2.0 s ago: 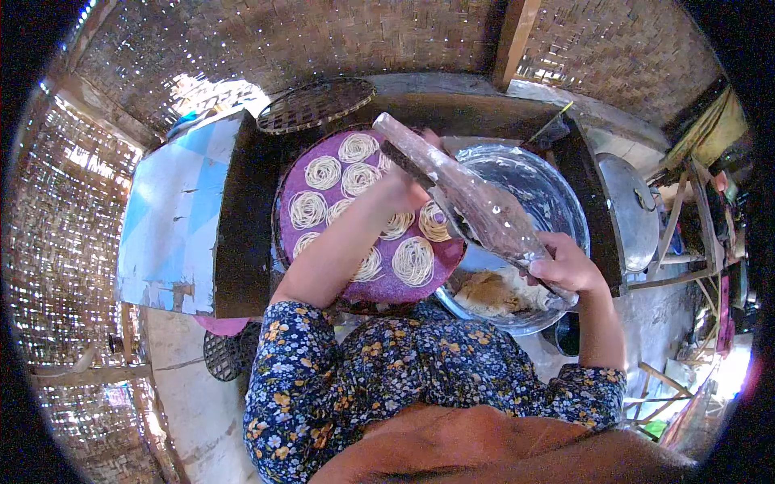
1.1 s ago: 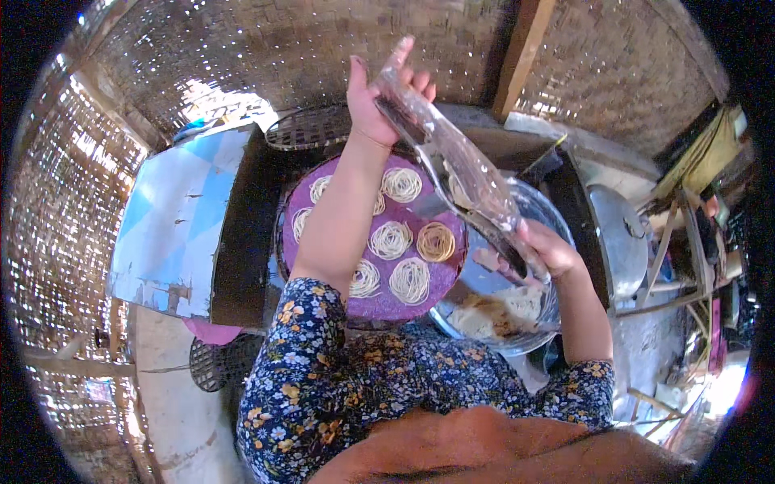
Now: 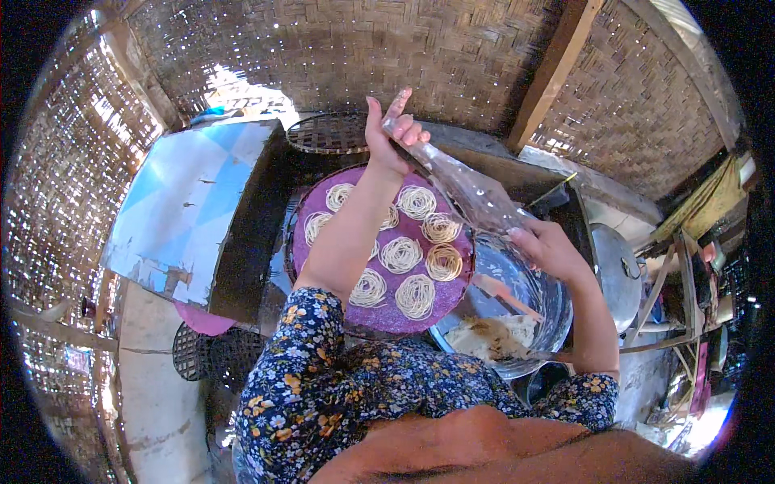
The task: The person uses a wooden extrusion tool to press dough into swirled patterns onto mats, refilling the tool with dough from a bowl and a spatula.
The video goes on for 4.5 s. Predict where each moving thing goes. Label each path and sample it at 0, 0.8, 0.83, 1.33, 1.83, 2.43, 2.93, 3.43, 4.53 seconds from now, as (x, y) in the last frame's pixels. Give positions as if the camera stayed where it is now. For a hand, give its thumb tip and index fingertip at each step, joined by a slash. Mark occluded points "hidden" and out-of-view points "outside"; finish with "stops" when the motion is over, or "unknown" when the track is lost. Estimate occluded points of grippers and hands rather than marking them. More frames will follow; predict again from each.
wooden press half with white plunger: (470, 194) (464, 204) (466, 203) (485, 185) (450, 184) (290, 337) (296, 306) hidden hidden
wooden press half with metal cylinder: (451, 201) (451, 214) (452, 213) (472, 204) (443, 225) (282, 345) (295, 321) (307, 324) (307, 324)
purple mat with a dozen dough swirls: (383, 248) (383, 248) (383, 248) (383, 248) (383, 248) (376, 241) (369, 240) (369, 241) (311, 226)
round woven bamboo tray: (381, 250) (381, 250) (381, 250) (381, 250) (381, 250) (374, 245) (366, 243) (369, 244) (402, 294)
left hand: (364, 99)/(407, 90) (408, 135)/(441, 141) (423, 148)/(449, 159) (449, 200)/(453, 204) (443, 219)/(440, 186) (291, 345)/(283, 334) (296, 306)/(291, 301) (284, 236)/(280, 232) (211, 193)/(213, 187)
right hand: (512, 235)/(512, 235) (503, 248)/(502, 247) (504, 248)/(503, 248) (518, 236)/(514, 241) (491, 250)/(479, 248) (463, 233)/(468, 231) (454, 230)/(461, 228) (459, 233)/(455, 225) (401, 222)/(397, 200)

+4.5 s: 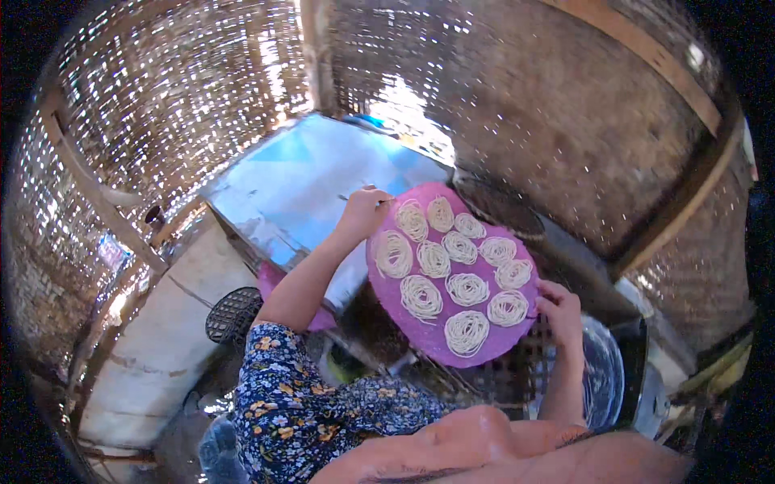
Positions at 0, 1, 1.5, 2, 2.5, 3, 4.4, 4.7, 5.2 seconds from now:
wooden press half with white plunger: hidden hidden (420, 344) (420, 344) (415, 339) (412, 336) (518, 287) (589, 320) (610, 377)
wooden press half with metal cylinder: (407, 353) (407, 353) (407, 353) (407, 353) (404, 345) (401, 339) (498, 293) (563, 330) (531, 350)
purple mat with a dozen dough swirls: (452, 273) (308, 150) stops
round purple mesh mat: (276, 286) (276, 286) (295, 294) (241, 290) (476, 295) (492, 314) (522, 330) stops
round woven bamboo tray: (496, 357) (503, 308) (503, 308) (503, 308) (507, 315) (488, 317) (521, 332) stops
left hand: (389, 205)/(392, 200) (259, 292)/(250, 295) (299, 304)/(282, 307) (279, 275)/(253, 262) (495, 304)/(496, 270) (399, 358)/(392, 341) (492, 298)/(494, 286) (552, 326)/(553, 317) (531, 332)/(530, 326)
right hand: (539, 302)/(538, 284) (425, 213)/(426, 197) (511, 293)/(510, 277) (487, 357)/(490, 320) (522, 312)/(542, 288) (548, 335)/(568, 320) (514, 349)/(496, 344) (595, 338)/(608, 310) (613, 381)/(648, 353)

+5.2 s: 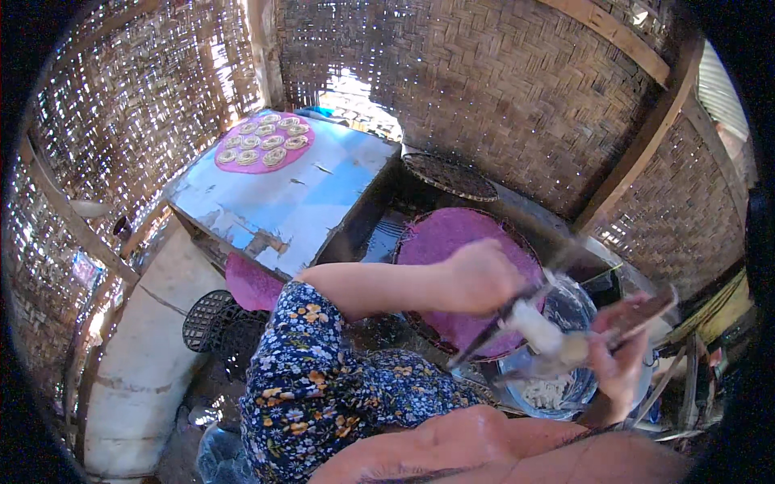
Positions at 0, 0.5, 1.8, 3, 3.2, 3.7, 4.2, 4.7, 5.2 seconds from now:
wooden press half with white plunger: (599, 339) (566, 284) (395, 214) (400, 274) (464, 303) (450, 289) (404, 276) (431, 276) (414, 265)
wooden press half with metal cylinder: (506, 315) (455, 215) (323, 193) (354, 205) (463, 275) (460, 245) (455, 241) (443, 208) (455, 227)
dough-coated wooden spatula: hidden hidden (558, 393) (593, 333) (573, 309) (584, 313) (600, 287) (586, 251) (585, 266)
left hand: (502, 293)/(501, 286) (485, 225)/(500, 214) (290, 183)/(322, 170) (367, 202)/(383, 183) (464, 269)/(473, 238) (464, 252)/(464, 227) (461, 248)/(463, 223) (465, 202)/(477, 201) (457, 232)/(461, 204)
right hand: (602, 339)/(638, 305) (597, 339)/(607, 315) (539, 402)/(541, 403) (586, 358)/(574, 353) (568, 326)/(552, 319) (525, 285)/(527, 275) (570, 279)/(577, 269) (568, 256)/(584, 250) (572, 266)/(581, 264)

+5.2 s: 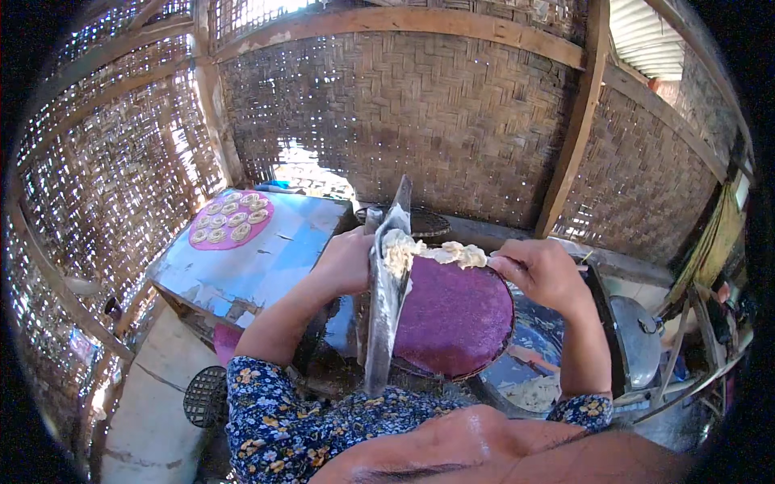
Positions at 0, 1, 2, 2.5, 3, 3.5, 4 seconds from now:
wooden press half with white plunger: (363, 309) hidden (479, 310) (413, 345) (422, 279) (473, 225) hidden
wooden press half with metal cylinder: (390, 266) (436, 230) (423, 217) (365, 252) (332, 218) (434, 298) (140, 353)
dough-coated wooden spatula: (482, 258) (476, 249) (557, 294) (492, 327) (489, 332) (488, 297) hidden
left hand: (391, 270)/(391, 244) (441, 233)/(435, 206) (450, 250)/(450, 233) (354, 286)/(366, 276) (357, 248)/(357, 220) (424, 276)/(429, 255) (130, 328)/(115, 259)
right hand: (498, 265)/(510, 261) (491, 268)/(497, 259) (564, 303)/(568, 295) (503, 333)/(507, 322) (494, 344)/(496, 335) (494, 310)/(495, 306) (597, 375)/(600, 372)

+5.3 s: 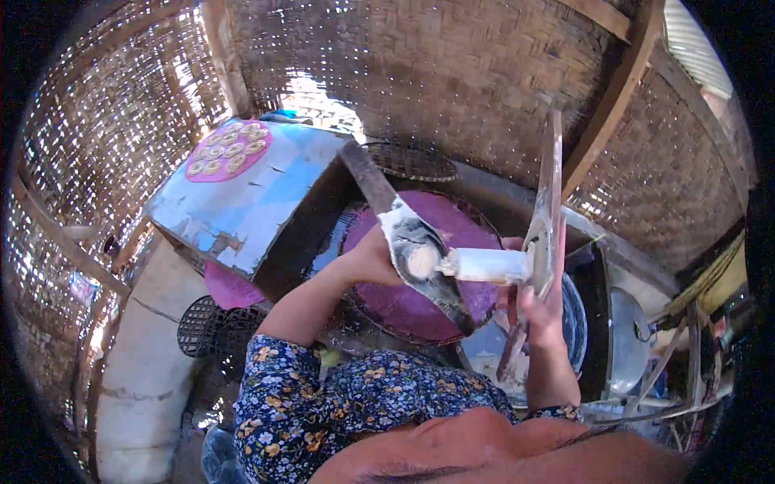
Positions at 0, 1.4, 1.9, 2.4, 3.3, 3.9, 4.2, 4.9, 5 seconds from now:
wooden press half with white plunger: (542, 260) (536, 269) (494, 296) (480, 279) (485, 308) (485, 326) (509, 304) (436, 250) (428, 252)
wooden press half with metal cylinder: (418, 254) (478, 308) (461, 313) (448, 294) (458, 315) (458, 333) (481, 303) (416, 273) (408, 271)
left hand: (423, 283)/(440, 241) (457, 189)/(485, 143) (402, 189)/(434, 191) (369, 170)/(405, 172) (387, 197)/(418, 211) (457, 287)/(463, 305) (451, 305)/(447, 298) (333, 166)/(384, 148) (322, 170)/(372, 150)
right hand: (522, 293)/(550, 228) (550, 359)/(513, 344) (538, 370)/(514, 351) (540, 376)/(513, 349) (533, 399)/(515, 368) (523, 394)/(510, 356) (529, 378)/(519, 344) (485, 296)/(467, 311) (476, 298)/(460, 316)

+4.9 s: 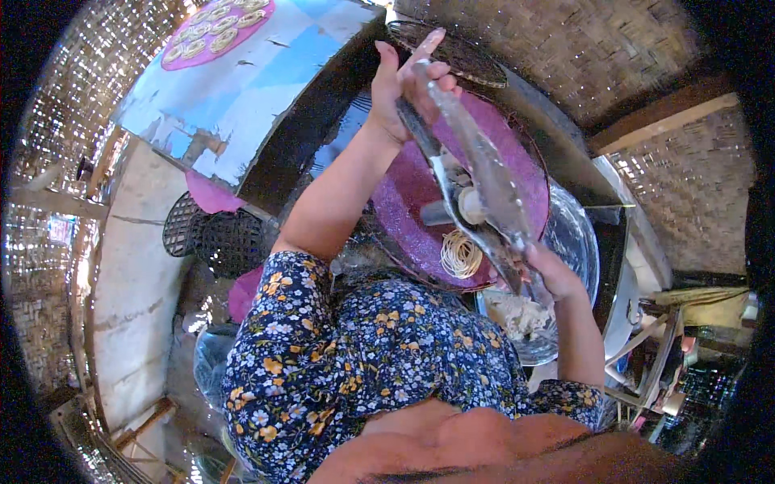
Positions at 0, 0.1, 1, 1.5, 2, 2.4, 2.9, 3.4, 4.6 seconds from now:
wooden press half with white plunger: (490, 181) (480, 181) (496, 183) (506, 212) (516, 196) (537, 181) (454, 135) (449, 123) (475, 163)
wooden press half with metal cylinder: (460, 203) (450, 200) (460, 190) (469, 220) (483, 198) (501, 184) (431, 157) (425, 145) (443, 167)
left hand: (368, 44)/(443, 34) (351, 46)/(425, 32) (294, 26)/outside (363, 54)/(458, 48) (460, 196)/(464, 206) (422, 118)/(434, 108) (311, 24)/(380, 3) (273, 17)/outside (400, 73)/(445, 87)
right hand: (530, 250)/(499, 253) (520, 250)/(491, 257) (557, 287)/(534, 247) (549, 303)/(528, 271) (547, 285)/(532, 256) (568, 269)/(533, 247) (505, 184)/(491, 214) (514, 188)/(501, 193) (527, 233)/(517, 212)

